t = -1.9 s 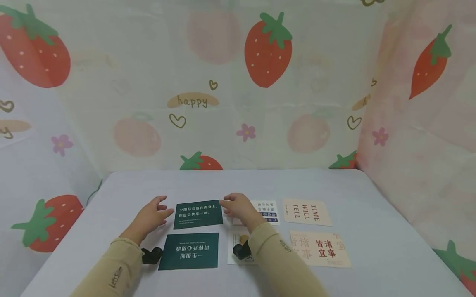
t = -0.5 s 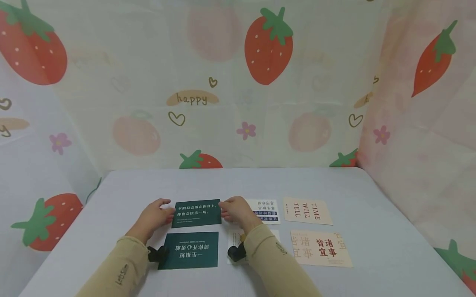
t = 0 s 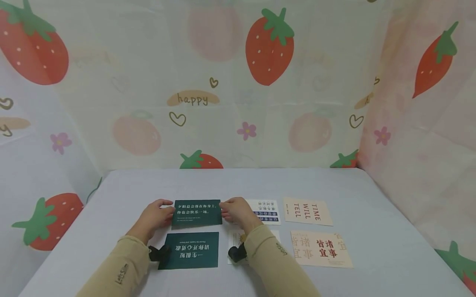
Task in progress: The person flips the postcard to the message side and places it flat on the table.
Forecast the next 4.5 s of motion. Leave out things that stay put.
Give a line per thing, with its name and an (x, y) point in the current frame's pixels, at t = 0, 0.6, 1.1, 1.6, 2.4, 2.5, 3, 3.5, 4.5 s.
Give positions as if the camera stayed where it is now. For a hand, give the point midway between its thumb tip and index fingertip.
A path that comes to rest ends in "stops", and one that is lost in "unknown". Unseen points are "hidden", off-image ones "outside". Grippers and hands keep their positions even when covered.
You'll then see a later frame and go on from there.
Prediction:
dark green postcard with white back: (197, 213) (197, 213) (198, 213) (199, 208) (199, 205) stops

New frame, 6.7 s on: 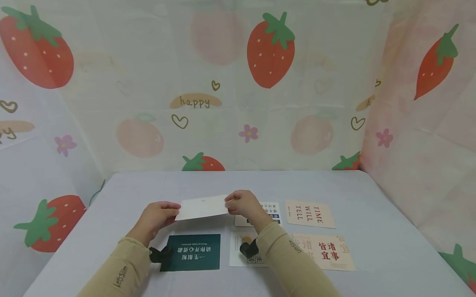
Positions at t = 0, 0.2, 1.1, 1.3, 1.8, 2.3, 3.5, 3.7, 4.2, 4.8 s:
right hand: (223, 199) (224, 200) (225, 199) (225, 199) (225, 201) (224, 203) (222, 212) stops

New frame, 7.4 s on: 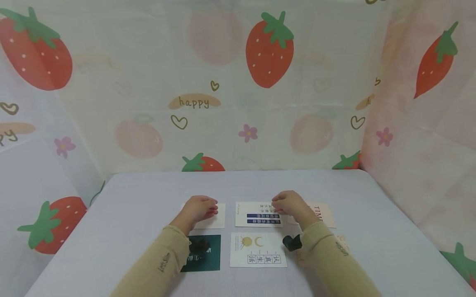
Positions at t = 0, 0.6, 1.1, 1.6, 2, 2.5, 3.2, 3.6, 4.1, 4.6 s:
left hand: (215, 198) (223, 203) (225, 204) stops

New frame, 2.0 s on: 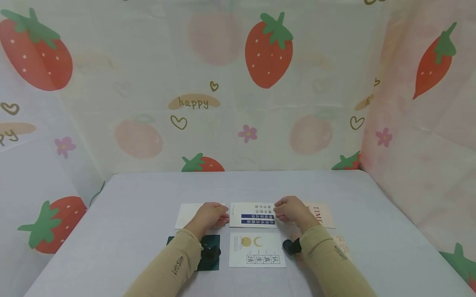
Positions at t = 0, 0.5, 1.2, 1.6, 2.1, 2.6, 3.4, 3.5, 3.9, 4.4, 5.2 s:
white postcard with blue stripes: (252, 214) (252, 215) (253, 215) (252, 215) (252, 214) (251, 211) (250, 206) (249, 206) (249, 205) stops

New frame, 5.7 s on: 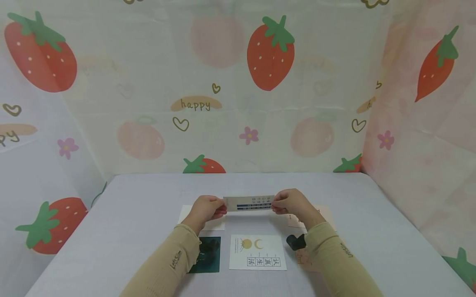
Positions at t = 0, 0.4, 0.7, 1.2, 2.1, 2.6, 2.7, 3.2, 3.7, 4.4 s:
white postcard with blue stripes: (248, 204) (249, 206) (249, 207) (249, 208) (249, 208) (250, 209) (250, 209) (250, 213) (251, 216) (252, 217)
right hand: (267, 199) (267, 201) (268, 202) (267, 202) (268, 202) (268, 203) (268, 203) (268, 206) (269, 208) (269, 211)

